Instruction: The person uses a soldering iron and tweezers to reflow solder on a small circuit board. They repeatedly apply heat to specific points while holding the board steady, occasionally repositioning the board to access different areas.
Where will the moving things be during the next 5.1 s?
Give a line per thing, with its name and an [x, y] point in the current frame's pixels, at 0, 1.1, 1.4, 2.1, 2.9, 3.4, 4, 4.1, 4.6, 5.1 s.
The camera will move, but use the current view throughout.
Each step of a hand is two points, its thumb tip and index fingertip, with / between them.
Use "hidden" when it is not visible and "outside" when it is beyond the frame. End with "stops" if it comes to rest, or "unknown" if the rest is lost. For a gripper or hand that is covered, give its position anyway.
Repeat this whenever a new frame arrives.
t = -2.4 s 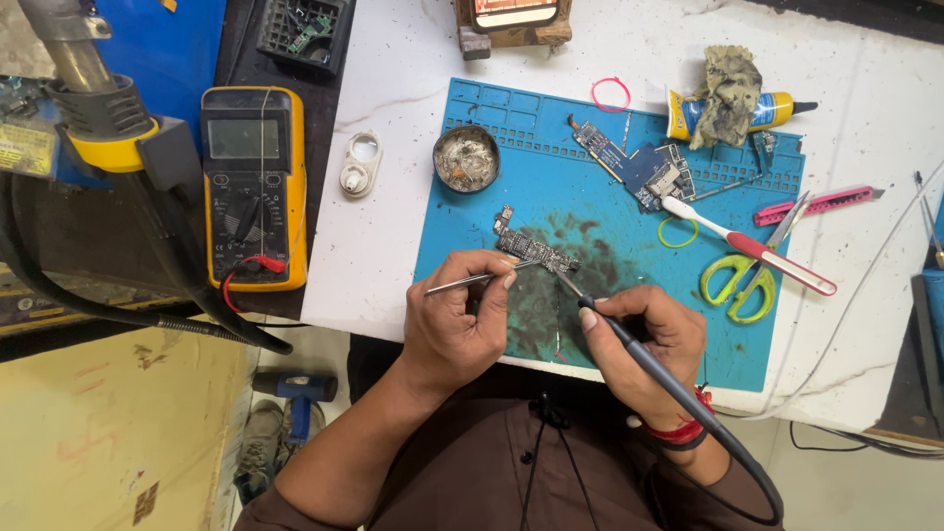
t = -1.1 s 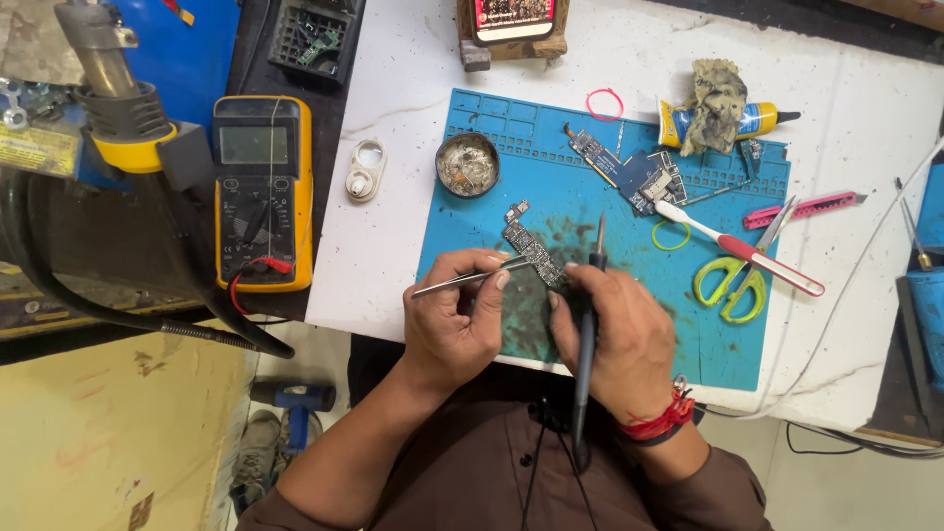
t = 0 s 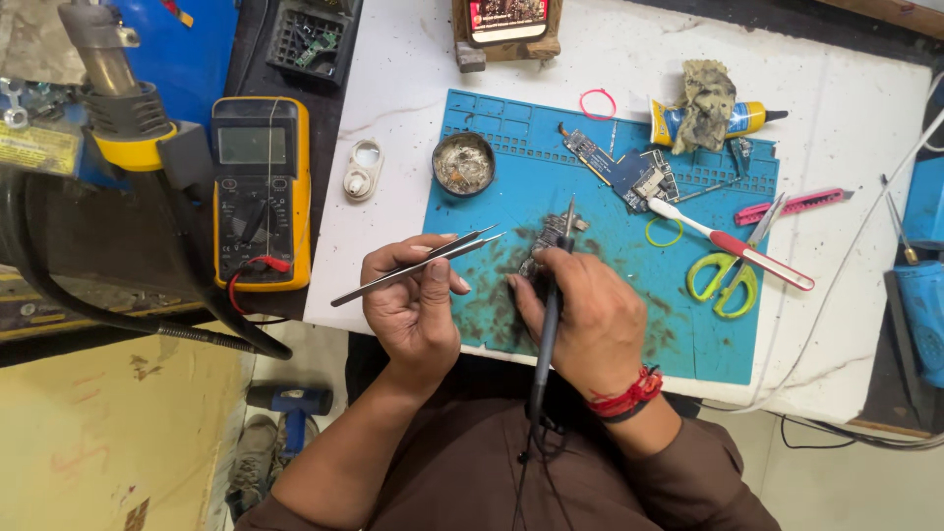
grey soldering iron: [550, 319] [640, 335] stops
metal tweezers: [417, 267] [482, 271] [483, 272] [482, 272] [481, 270] [481, 271] [482, 271] [482, 271] [482, 271] [432, 234]
left hand: [442, 264]/[423, 251] [513, 269]/[505, 261] [514, 268]/[507, 262] [512, 269]/[506, 261] [513, 269]/[508, 261] [513, 269]/[507, 261] [513, 270]/[507, 262] [513, 270]/[508, 263] [512, 270]/[507, 262] [472, 226]/[459, 212]
right hand: [517, 279]/[541, 253] [587, 302]/[598, 292] [585, 303]/[596, 293] [584, 302]/[595, 292] [583, 302]/[593, 291] [582, 302]/[592, 290] [582, 302]/[592, 290] [581, 301]/[592, 289] [588, 298]/[600, 285] [589, 294]/[600, 282]

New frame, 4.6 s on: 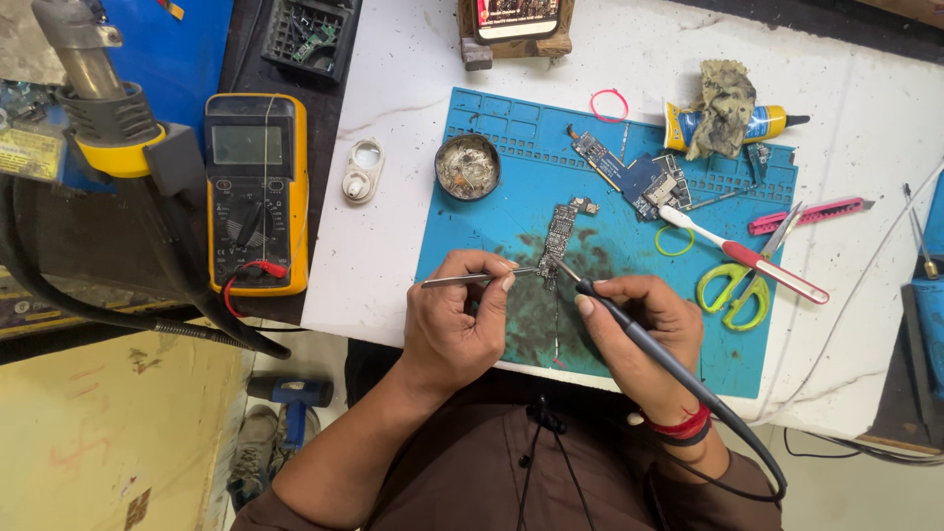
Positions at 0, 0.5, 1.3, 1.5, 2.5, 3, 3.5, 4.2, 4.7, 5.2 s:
metal tweezers: [475, 277] [421, 241] [421, 191] [420, 188] [469, 267] stops
left hand: [506, 276]/[500, 268] [463, 232]/[449, 217] [449, 183]/[443, 178] [448, 180]/[440, 177] [501, 266]/[494, 261] stops

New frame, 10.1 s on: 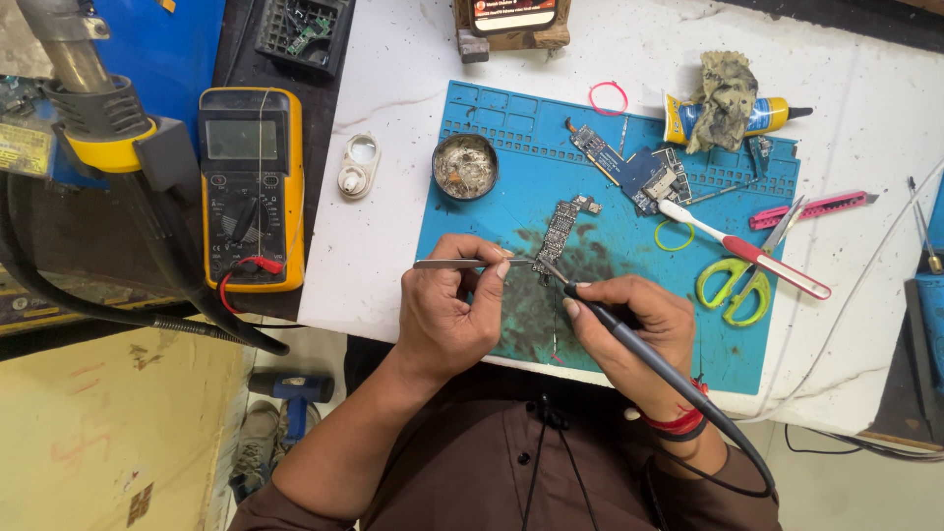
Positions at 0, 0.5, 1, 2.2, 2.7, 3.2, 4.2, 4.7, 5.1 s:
right hand: [574, 302]/[584, 287] [575, 301]/[585, 286] [576, 302]/[587, 288] [583, 303]/[592, 293] [595, 301]/[603, 295] [588, 300]/[597, 295] stops

